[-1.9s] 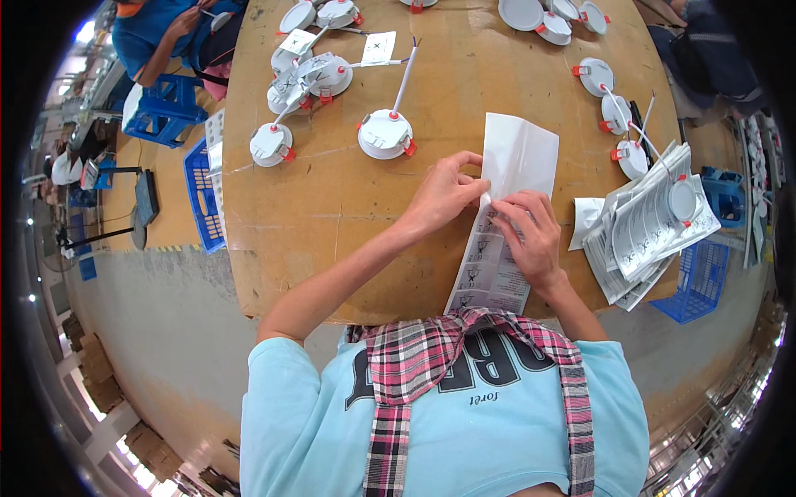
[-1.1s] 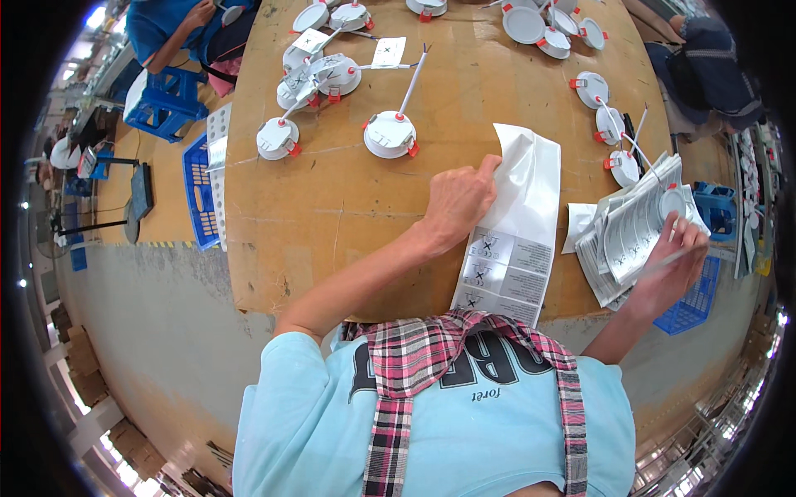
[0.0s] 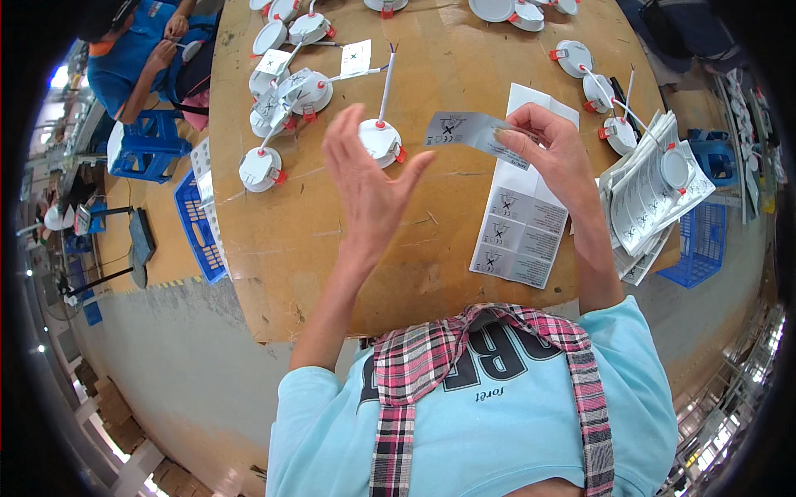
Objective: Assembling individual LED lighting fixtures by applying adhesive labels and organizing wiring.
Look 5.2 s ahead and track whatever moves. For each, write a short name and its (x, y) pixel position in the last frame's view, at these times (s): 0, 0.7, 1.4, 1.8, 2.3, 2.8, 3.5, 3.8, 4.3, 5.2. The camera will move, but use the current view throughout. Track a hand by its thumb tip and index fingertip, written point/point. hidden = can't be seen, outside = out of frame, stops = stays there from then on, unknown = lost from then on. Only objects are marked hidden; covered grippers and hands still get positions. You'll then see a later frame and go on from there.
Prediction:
silver adhesive label: (478, 135) (426, 165) (426, 152) (425, 149) (428, 142) (429, 140) (424, 137) (431, 146) (423, 135) (421, 143)
white LED downlight with cable: (379, 143) (379, 143) (379, 143) (379, 143) (379, 143) (405, 199) (398, 202) (397, 201) (397, 203) (391, 196)
left hand: (422, 152)/(373, 113) (411, 176)/(377, 135) (413, 143)/(415, 135) (409, 142)/(411, 139) (409, 135)/(411, 134) (413, 141)/(414, 130) (415, 141)/(416, 133) (423, 143)/(425, 138) (426, 136)/(429, 117) (439, 139)/(463, 133)
right hand: (497, 139)/(500, 137) (452, 158)/(456, 154) (453, 149)/(457, 143) (450, 152)/(452, 142) (451, 146)/(453, 128) (450, 151)/(455, 119) (465, 143)/(463, 122) (451, 134)/(461, 117) (441, 152)/(445, 136) (439, 172)/(443, 151)

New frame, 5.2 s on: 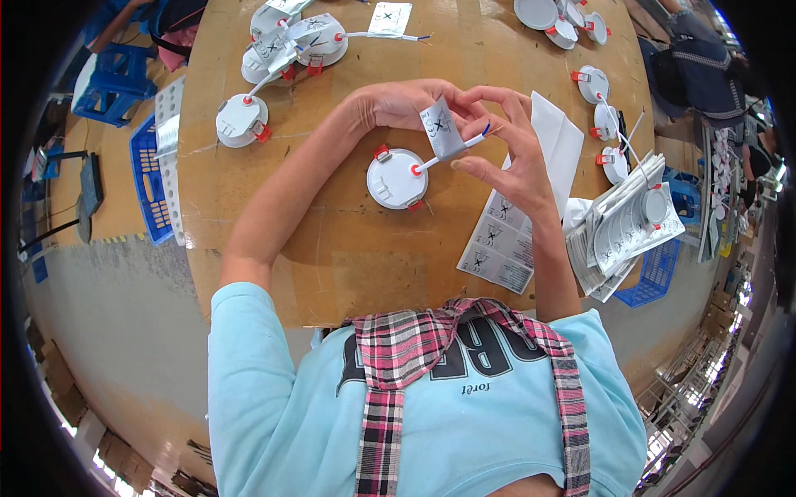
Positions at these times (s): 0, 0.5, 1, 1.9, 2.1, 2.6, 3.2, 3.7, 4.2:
silver adhesive label: (440, 128) (450, 122) (449, 116) (455, 107) (456, 108) (458, 108) stops
white LED downlight with cable: (397, 178) (402, 174) (403, 171) (404, 156) (406, 157) stops
left hand: (459, 129)/(480, 128) (450, 113)/(456, 114) (442, 104)/(444, 105) (442, 95)/(444, 100) (441, 95)/(446, 99) (440, 96)/(450, 96) (440, 93)/(452, 92) stops
right hand: (456, 164)/(467, 143) (467, 143)/(479, 139) (470, 132)/(474, 128) (479, 120)/(482, 109) (482, 120)/(489, 102) (484, 119)/(488, 103) (483, 117)/(486, 103) (489, 100)/(501, 84) (478, 92)/(481, 78)

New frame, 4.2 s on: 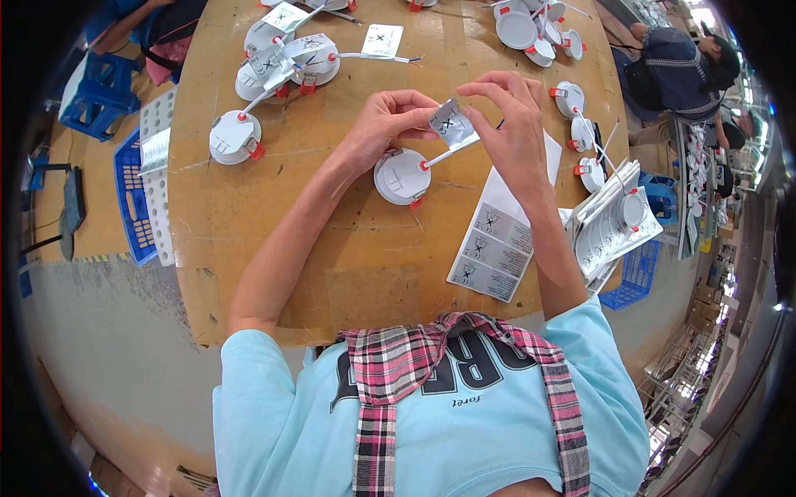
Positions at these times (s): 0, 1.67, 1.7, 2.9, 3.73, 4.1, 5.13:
silver adhesive label: (451, 124) (440, 134) (439, 134) (450, 121) stops
white LED downlight with cable: (402, 176) (430, 190) (430, 192) (416, 180) stops
right hand: (465, 112)/(468, 98) (494, 138)/(469, 95) (489, 140)/(465, 95) (472, 125)/(483, 125) unknown

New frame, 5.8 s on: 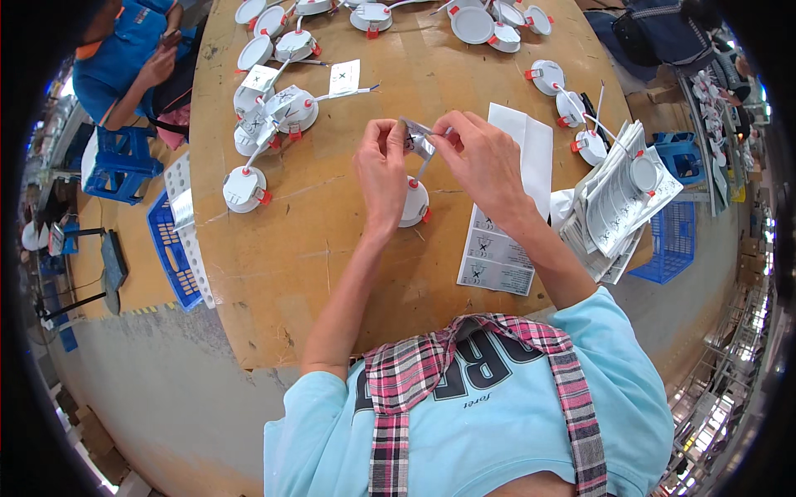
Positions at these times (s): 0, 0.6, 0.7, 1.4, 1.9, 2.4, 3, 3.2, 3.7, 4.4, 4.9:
silver adhesive label: (418, 137) (405, 138) (409, 138) (412, 139) (401, 139) (397, 139) (398, 139) (392, 138) (295, 106) stops
white LED downlight with cable: (408, 201) (409, 198) (411, 196) (408, 196) (397, 195) (396, 194) (393, 196) (392, 196) (320, 161) (311, 159) (311, 159)
white LED downlight with cable: (547, 77) (547, 77) (547, 77) (547, 77) (547, 77) (547, 77) (547, 77) (547, 77) (547, 77) (432, 169) (415, 187)
left hand: (402, 123)/(408, 130) (388, 127)/(395, 136) (391, 126)/(396, 133) (394, 126)/(399, 130) (379, 123)/(385, 128) (378, 125)/(383, 128) (380, 122)/(385, 126) (368, 126)/(364, 113) (340, 163)/(292, 136) (443, 177)/(440, 132) (404, 180)/(413, 159)
right hand: (439, 137)/(446, 137) (466, 108)/(480, 83) (419, 140)/(436, 120) (424, 131)/(426, 130) (412, 143)/(410, 140) (414, 144)/(416, 142) (413, 136)/(410, 140) (409, 137)/(406, 137) (506, 95)/(511, 81) (464, 137)/(461, 134) (453, 110)/(442, 101)

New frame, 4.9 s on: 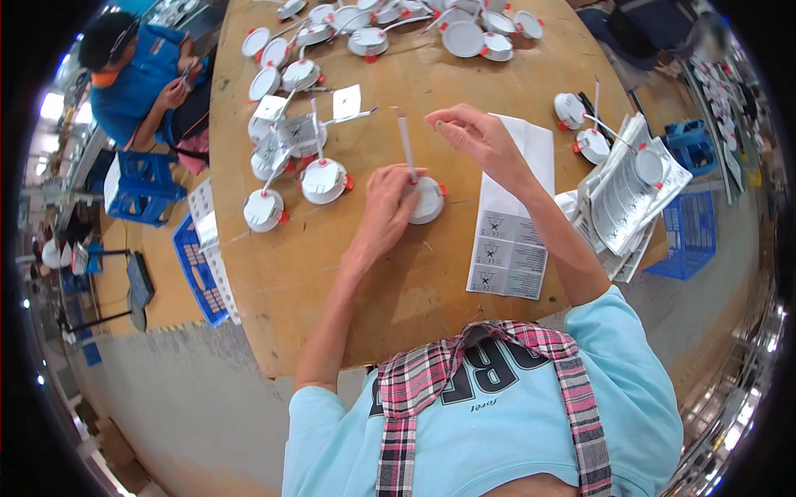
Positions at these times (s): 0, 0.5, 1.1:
white LED downlight with cable: (423, 200) (405, 205) (400, 204)
left hand: (411, 194)/(419, 174) (402, 198)/(416, 184) (445, 245)/(442, 211)
right hand: (448, 125)/(439, 117) (442, 118)/(430, 118) (525, 195)/(518, 187)

